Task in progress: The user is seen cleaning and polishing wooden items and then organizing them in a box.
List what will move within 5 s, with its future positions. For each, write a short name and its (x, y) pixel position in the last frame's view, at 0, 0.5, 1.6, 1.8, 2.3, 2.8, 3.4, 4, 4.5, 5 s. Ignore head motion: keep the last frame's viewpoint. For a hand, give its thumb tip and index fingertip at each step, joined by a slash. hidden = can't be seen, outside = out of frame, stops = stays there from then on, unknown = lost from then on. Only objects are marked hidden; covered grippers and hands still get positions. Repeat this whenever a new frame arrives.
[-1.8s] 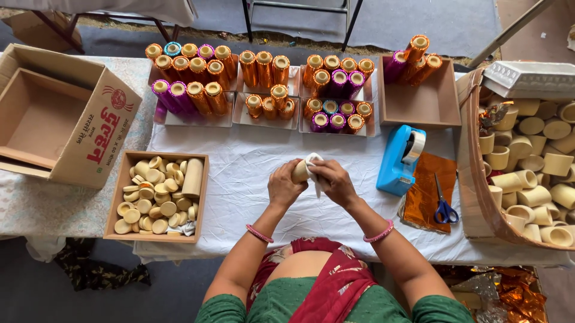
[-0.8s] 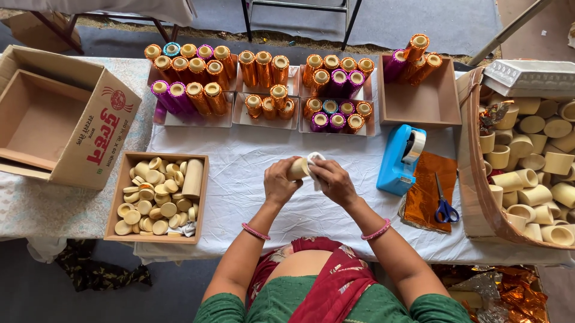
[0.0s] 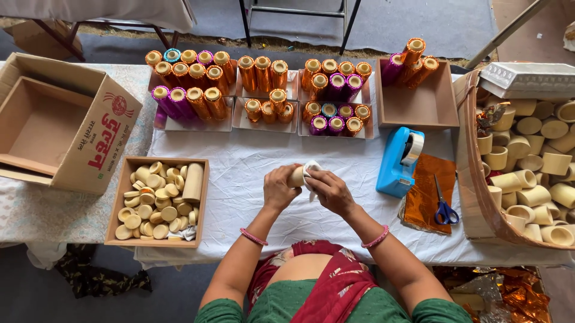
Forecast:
pale wooden cylinder: (296, 177) (296, 176) (295, 173) (295, 170) (296, 172) (297, 175) (298, 173) (296, 174) (296, 169) (298, 165)
white polishing cloth: (311, 173) (310, 171) (312, 173) (312, 172) (312, 173) (310, 174) (311, 162) (310, 173) (310, 170) (298, 175)
left hand: (298, 185)/(298, 165) (300, 185)/(300, 164) (299, 184)/(299, 163) (299, 184)/(299, 163) (299, 183)/(298, 162) (301, 184)/(299, 163) (302, 184)/(299, 162) (300, 184)/(298, 163) (304, 179)/(296, 156) (275, 155)/(299, 150)
right hand: (310, 184)/(307, 175) (310, 184)/(307, 175) (311, 183)/(308, 176) (312, 184)/(309, 176) (310, 183)/(309, 175) (311, 183)/(307, 176) (310, 180)/(308, 172) (310, 182)/(307, 176) (312, 170)/(309, 160) (300, 192)/(294, 185)

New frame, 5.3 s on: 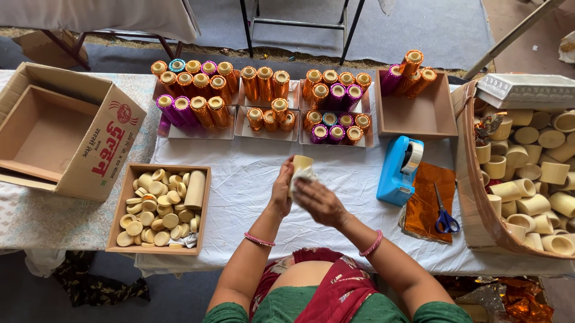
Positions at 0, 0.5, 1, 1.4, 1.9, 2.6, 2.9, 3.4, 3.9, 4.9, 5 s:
pale wooden cylinder: (301, 172) (303, 183) (302, 176) (302, 180) (303, 177) (299, 182) (301, 184) (307, 177) (301, 179) (293, 188) (287, 190)
white polishing cloth: (304, 180) (318, 159) (299, 183) (313, 165) (309, 177) (309, 173) (310, 170) (317, 165) (312, 173) (301, 165) (293, 177)
left hand: (292, 166)/(299, 158) (295, 170)/(305, 166) (291, 168)/(307, 168) (293, 167)/(307, 167) (294, 169)/(307, 168) (292, 167)/(304, 164) (292, 166)/(307, 166) (313, 181)/(308, 167) (304, 189)/(300, 166) (281, 170)/(298, 170) (278, 171)/(290, 169)
right hand: (305, 193)/(300, 184) (308, 187)/(305, 173) (299, 205)/(294, 192) (303, 199)/(303, 180) (307, 196)/(305, 184) (308, 193)/(299, 188) (308, 192)/(299, 185) (321, 169)/(315, 160) (313, 179)/(309, 171) (296, 192)/(291, 180) (292, 195)/(288, 186)

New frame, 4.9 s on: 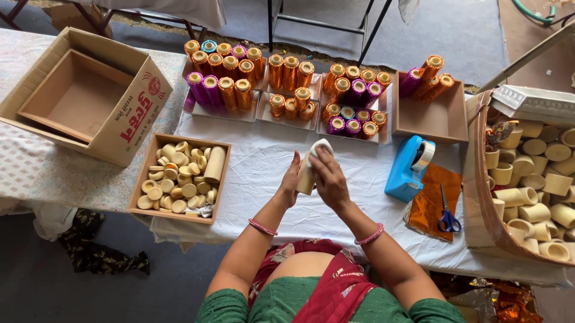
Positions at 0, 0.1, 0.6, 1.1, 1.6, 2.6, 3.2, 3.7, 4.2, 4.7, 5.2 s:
pale wooden cylinder: (306, 174) (301, 175) (297, 177) (306, 163) (309, 170) (305, 163) (310, 170) (312, 160) (314, 171) (313, 165) (306, 160)
white polishing cloth: (320, 150) (311, 160) (305, 161) (305, 172) (324, 150) (313, 156) (331, 144) (307, 170) (331, 146) (324, 166) (321, 157)
left hand: (298, 155)/(313, 158) (295, 156)/(305, 156) (291, 160)/(300, 158) (297, 155)/(307, 153) (301, 155)/(310, 154) (299, 151)/(310, 153) (305, 154)/(316, 155) (304, 154)/(313, 154) (309, 157)/(318, 157) (320, 174)/(315, 159) (309, 171)/(307, 150)
right hand: (311, 175)/(308, 163) (308, 178)/(305, 168) (298, 184)/(293, 174) (309, 186)/(302, 178) (322, 172)/(316, 163) (321, 168)/(314, 160) (329, 162)/(323, 154) (316, 182)/(307, 174) (328, 170)/(320, 162) (329, 159)/(326, 153) (318, 170)/(316, 159)

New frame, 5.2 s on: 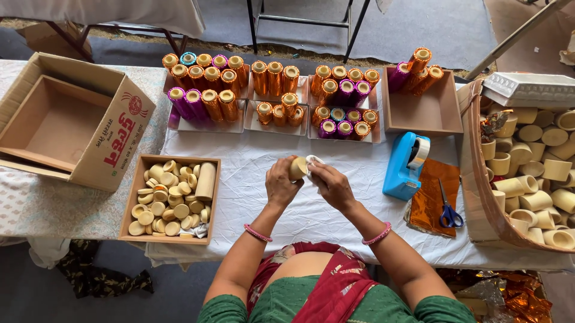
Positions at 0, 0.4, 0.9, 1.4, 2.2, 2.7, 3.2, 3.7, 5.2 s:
pale wooden cylinder: (298, 169) (301, 173) (308, 181) (298, 169) (303, 176) (305, 161) (310, 183) (304, 178) (315, 173)
white polishing cloth: (313, 165) (309, 159) (313, 160) (309, 165) (323, 196) (311, 186) (316, 193) (310, 175) (333, 164)
left hand: (303, 179)/(298, 159) (307, 182)/(301, 161) (300, 164)/(310, 164) (290, 155)/(288, 152) (296, 160)/(295, 165) (307, 168)/(294, 158) (304, 168)/(303, 169) (295, 162)/(294, 164) (315, 185)/(307, 167)
right hand: (311, 178)/(309, 167) (308, 177)/(306, 165) (305, 174)/(310, 151) (312, 184)/(305, 174) (321, 176)/(314, 168) (323, 165)/(315, 167) (314, 171)/(313, 169) (303, 187)/(305, 165) (328, 157)/(321, 160)

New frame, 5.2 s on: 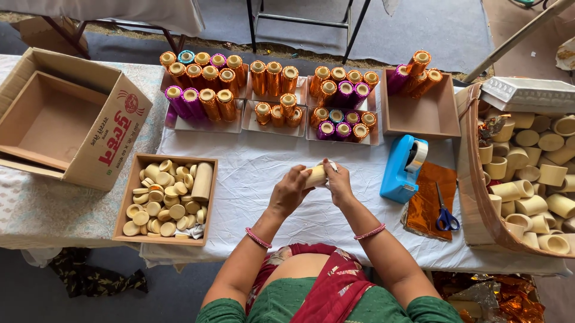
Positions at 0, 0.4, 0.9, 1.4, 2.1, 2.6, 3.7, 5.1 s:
pale wooden cylinder: (314, 176) (304, 175) (300, 176) (294, 174) (310, 180) (307, 180) (307, 167) (305, 170)
white polishing cloth: (332, 167) (327, 164) (311, 162) (307, 164) (322, 168) (320, 164) (328, 182) (306, 175)
left hand: (314, 188)/(306, 170) (305, 177)/(293, 173) (300, 170)/(295, 170) (284, 164)/(290, 171) (322, 191)/(309, 171) (313, 187)/(304, 167) (305, 170)/(285, 161) (295, 165)/(306, 160)
right hand: (326, 160)/(319, 162) (318, 175)/(322, 167) (305, 171)/(303, 158) (303, 182)/(294, 169) (308, 175)/(315, 162) (310, 165)/(319, 158) (329, 161)/(319, 161) (310, 178)/(308, 165)

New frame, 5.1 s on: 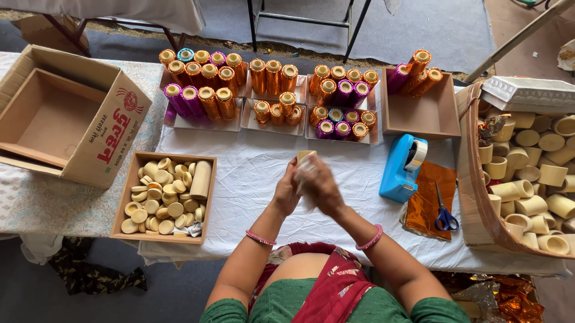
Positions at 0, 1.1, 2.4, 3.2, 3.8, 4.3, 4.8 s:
pale wooden cylinder: (305, 168) (309, 186) (306, 190) (305, 187) (299, 172) (303, 173) (303, 178)
white polishing cloth: (305, 172) (315, 159) (314, 174) (316, 173) (313, 164) (321, 166) (317, 161)
left hand: (295, 162)/(306, 158) (301, 170)/(311, 171) (303, 175)/(313, 174) (300, 171)/(314, 174) (307, 178)/(300, 160) (310, 178)/(300, 162) (290, 162)/(304, 162)
right hand: (309, 176)/(308, 163) (309, 167)/(310, 160) (308, 194)/(308, 184) (308, 195)/(305, 184) (304, 181)/(303, 171) (316, 171)/(313, 163) (320, 167)/(316, 158)

